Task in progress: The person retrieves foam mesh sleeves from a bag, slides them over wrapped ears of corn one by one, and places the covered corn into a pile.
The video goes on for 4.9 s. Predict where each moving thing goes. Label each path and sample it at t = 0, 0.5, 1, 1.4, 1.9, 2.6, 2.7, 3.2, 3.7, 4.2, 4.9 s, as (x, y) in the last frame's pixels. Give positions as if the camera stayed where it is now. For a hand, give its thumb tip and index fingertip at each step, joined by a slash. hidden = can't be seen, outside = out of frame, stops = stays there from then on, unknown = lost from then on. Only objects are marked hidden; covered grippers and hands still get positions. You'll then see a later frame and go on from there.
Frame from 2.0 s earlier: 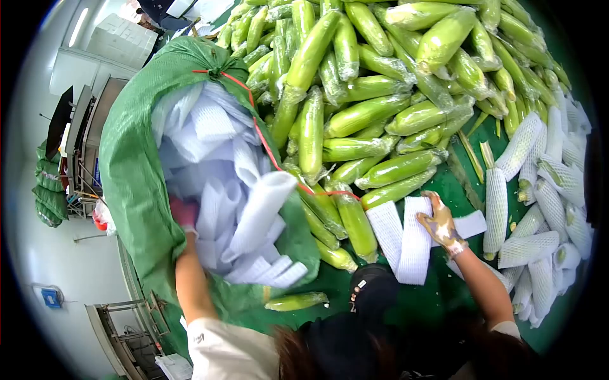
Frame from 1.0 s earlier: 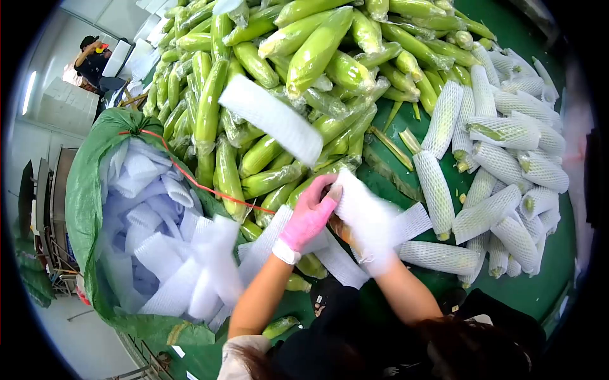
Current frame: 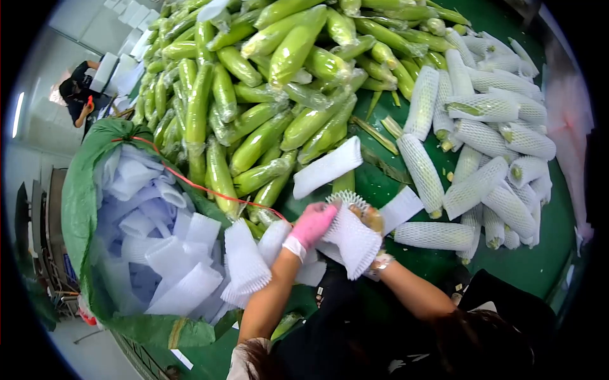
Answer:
white foam mesh sleeve: (352, 235) (371, 184) (468, 141) (447, 86) stops
white foam mesh sleeve: (327, 167) (327, 167) (327, 167) (346, 161) (389, 208) (350, 255) (338, 254) (319, 220) (346, 208) (343, 200) (494, 131)
plastic-wrapped ear of corn: (344, 183) (368, 189) (468, 142) (443, 89) stops
plastic-wrapped ear of corn: (296, 246) (296, 246) (296, 246) (296, 246) (296, 246) (296, 246) (328, 219) (319, 227) (351, 213) (338, 199) (495, 135)
left hand: (334, 201)/(332, 210) (362, 184)/(361, 178) (401, 130)/(394, 130) (299, 172)/(302, 175) (352, 195)/(354, 193) (353, 226)/(364, 224) (350, 230)/(356, 225) (285, 201)/(287, 211) (313, 185)/(315, 199) (341, 195)/(349, 187) (455, 67)/(454, 73)
right hand: (354, 210)/(345, 210) (376, 167)/(376, 173) (432, 151)/(421, 139) (370, 159)/(380, 153) (364, 190)/(367, 193) (362, 220)/(373, 216) (353, 209)/(370, 206) (310, 196)/(313, 203) (350, 197)/(335, 192) (373, 190)/(376, 198) (412, 187)/(424, 177)

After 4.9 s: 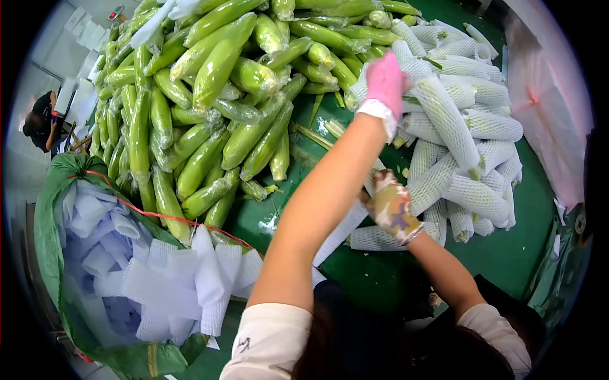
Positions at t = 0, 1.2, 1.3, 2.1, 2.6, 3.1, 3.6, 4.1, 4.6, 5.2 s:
white foam mesh sleeve: (447, 122) (390, 179) stops
white foam mesh sleeve: (344, 226) (304, 155) (297, 162) (255, 139) (284, 163) (307, 217) (284, 202) (411, 143) stops
white foam mesh sleeve: hidden (309, 238) (309, 238) (309, 238) (309, 238) (309, 238) (309, 238) (309, 238) (297, 233) (300, 173)
plastic-wrapped ear of corn: (449, 125) (389, 185) stops
plastic-wrapped ear of corn: hidden hidden hidden hidden (272, 137) (305, 224) (279, 199) (415, 144) stops
left hand: (393, 58)/(395, 64) (247, 181)/(256, 177) (237, 166)/(247, 161) (225, 118)/(225, 119) (262, 160)/(261, 165) (271, 232)/(284, 224) (281, 210)/(279, 206) (294, 183)/(291, 181) (291, 192)/(300, 188) (302, 161)/(301, 159)
right hand: (362, 191)/(374, 179) (261, 174)/(257, 165) (254, 160)/(255, 153) (264, 137)/(255, 137) (281, 172)/(279, 169) (305, 205)/(304, 204) (301, 197)/(302, 195) (339, 166)/(346, 161) (311, 192)/(312, 185) (344, 165)/(336, 165)

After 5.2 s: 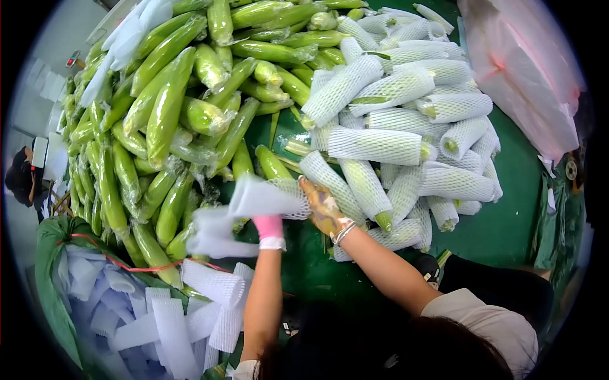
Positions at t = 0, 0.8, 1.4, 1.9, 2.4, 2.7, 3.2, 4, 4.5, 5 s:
white foam mesh sleeve: (269, 198) (285, 189) (288, 164) (259, 191) (286, 227) (298, 244) (377, 67) (372, 53) stops
white foam mesh sleeve: hidden hidden hidden hidden hidden hidden (220, 306) (262, 269) (212, 261) (231, 193)
white foam mesh sleeve: hidden hidden hidden hidden hidden hidden hidden (288, 283) (243, 263) (243, 263)
plastic-wrapped ear of corn: (273, 165) (277, 176) (292, 164) (258, 185) (286, 223) (300, 237) (377, 67) (377, 57) stops
left hand: (268, 188)/(267, 184) (259, 164)/(269, 161) (271, 157)/(276, 154) (261, 203)/(270, 187) (279, 256)/(291, 240) (289, 279)/(296, 256) (331, 162)/(316, 128) (269, 276)/(269, 268) (226, 222)/(231, 207) (239, 182)/(234, 179)
right hand: (310, 183)/(303, 183) (268, 143)/(278, 150) (301, 146)/(304, 144) (294, 183)/(290, 170) (282, 203)/(277, 169) (320, 220)/(311, 197) (370, 129)/(372, 125) (282, 243)/(285, 216) (242, 219)/(247, 219) (255, 180)/(257, 180)

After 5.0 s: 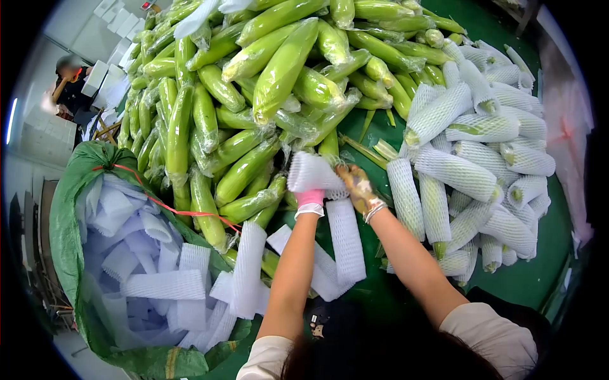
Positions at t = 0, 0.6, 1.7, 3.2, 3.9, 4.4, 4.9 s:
white foam mesh sleeve: (316, 175) (333, 161) (437, 199) (485, 147) stops
white foam mesh sleeve: (346, 239) (346, 239) (346, 239) (321, 284) (400, 205) hidden hidden
white foam mesh sleeve: hidden hidden (283, 258) (283, 258) (283, 258) (261, 256) (368, 228)
plastic-wrapped ear of corn: (329, 149) (335, 147) (444, 197) (487, 149) stops
plastic-wrapped ear of corn: hidden hidden (332, 170) (341, 201) (405, 183) hidden hidden
left hand: (321, 166)/(316, 161) (342, 141)/(335, 133) (376, 180)/(377, 184) (346, 217)/(354, 224) (362, 206)/(356, 203) (292, 227)/(288, 224) (339, 193)/(339, 185)
right hand: (337, 169)/(337, 170) (354, 111)/(359, 122) (385, 204)/(383, 188) (348, 230)/(356, 226) (392, 210)/(381, 200) (316, 246)/(310, 228) (359, 194)/(357, 196)

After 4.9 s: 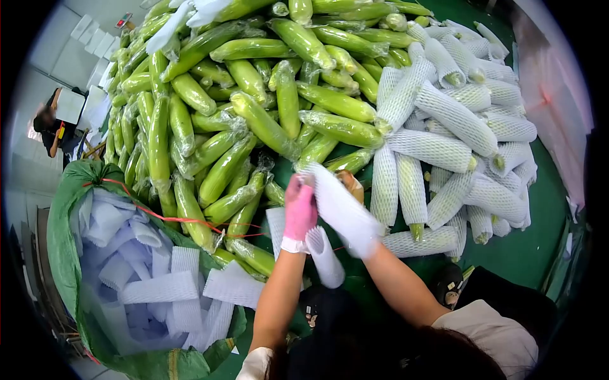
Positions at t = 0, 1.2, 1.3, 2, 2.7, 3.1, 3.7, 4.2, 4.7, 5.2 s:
white foam mesh sleeve: (343, 209) (328, 199) (348, 194) (493, 269) (493, 269) (493, 269) (493, 269) hidden hidden hidden
white foam mesh sleeve: (325, 256) (325, 256) (325, 256) (348, 247) (345, 105) (331, 169) (339, 212) (364, 213) (476, 106) (476, 106)
white foam mesh sleeve: (277, 228) (277, 228) (277, 228) (277, 228) (277, 228) (277, 228) (277, 228) (277, 228) (277, 228) (280, 204)
plastic-wrapped ear of corn: (349, 161) (325, 207) (349, 205) (489, 268) (489, 268) (489, 268) (489, 268) hidden hidden hidden
plastic-wrapped ear of corn: (341, 129) (341, 129) (341, 129) (341, 129) (366, 131) (358, 146) (343, 209) (366, 218) (469, 109) (469, 109)
left hand: (313, 180)/(312, 173) (318, 177)/(316, 179) (328, 165)/(324, 166) (356, 210)/(357, 210) (324, 87)/(320, 83) (338, 157)/(335, 160) (335, 192)/(336, 196) (339, 189)/(341, 197) (275, 205)/(276, 202) (296, 181)/(298, 169)
right hand: (334, 179)/(332, 181) (339, 169)/(337, 171) (353, 162)/(345, 164) (361, 208)/(363, 196) (349, 121)/(346, 121) (347, 167)/(352, 156) (364, 187)/(365, 186) (367, 185)/(356, 186) (305, 224)/(311, 208) (307, 174)/(307, 168)

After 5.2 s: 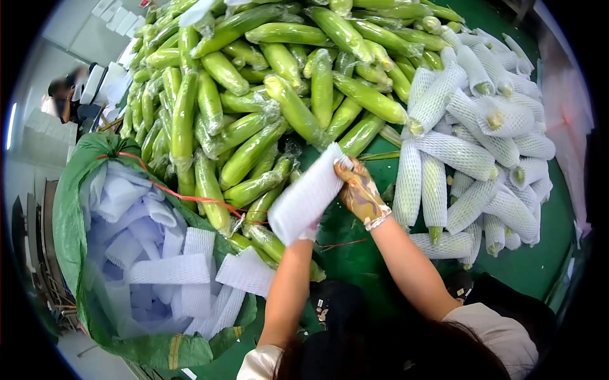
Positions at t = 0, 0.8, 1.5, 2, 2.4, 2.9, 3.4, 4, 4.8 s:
white foam mesh sleeve: (308, 193) (373, 193) (360, 155) (326, 203) (360, 245) (336, 225) (430, 101) stops
white foam mesh sleeve: (245, 275) (245, 275) (245, 275) (245, 275) (245, 275) (245, 275) (245, 275) (274, 269) (332, 246)
plastic-wrapped ear of corn: (361, 136) (363, 141) (362, 138) (333, 205) (361, 237) (329, 224) (426, 109) stops
left hand: (327, 170)/(328, 159) (355, 166)/(359, 173) (350, 116)/(354, 127) (313, 204)/(315, 191) (341, 206)/(345, 215) (343, 221)/(339, 211) (239, 288)/(232, 281) (218, 280)/(208, 270) (297, 266)/(300, 259)
right hand: (337, 165)/(337, 158) (370, 176)/(362, 168) (378, 125)/(380, 129) (356, 175)/(362, 184) (363, 203)/(366, 207) (360, 205)/(359, 199) (452, 212)/(448, 193) (270, 246)/(271, 225) (317, 259)/(317, 252)

